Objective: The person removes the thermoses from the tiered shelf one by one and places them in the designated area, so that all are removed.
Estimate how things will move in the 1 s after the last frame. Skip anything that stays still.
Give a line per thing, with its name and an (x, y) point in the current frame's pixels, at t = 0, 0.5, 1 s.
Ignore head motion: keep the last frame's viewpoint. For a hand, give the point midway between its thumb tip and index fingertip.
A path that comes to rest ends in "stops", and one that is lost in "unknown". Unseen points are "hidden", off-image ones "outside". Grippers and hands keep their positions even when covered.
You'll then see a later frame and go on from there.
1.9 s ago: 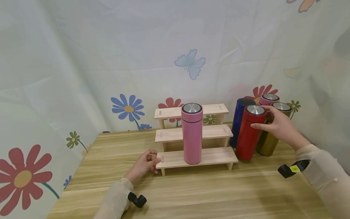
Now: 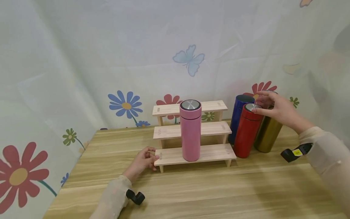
right hand: (249, 102) (238, 89) (221, 88)

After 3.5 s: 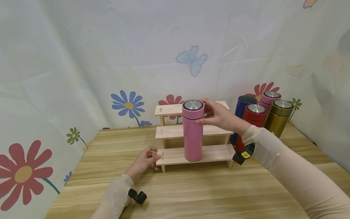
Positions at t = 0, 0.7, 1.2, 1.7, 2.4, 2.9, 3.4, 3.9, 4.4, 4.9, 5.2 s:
pink thermos: (193, 131) (197, 130) (209, 128) (224, 128) (249, 131) (265, 134) (272, 137) (275, 139) stops
right hand: (191, 112) (195, 112) (207, 109) (222, 108) (253, 110) (269, 115) (276, 119) (278, 121) stops

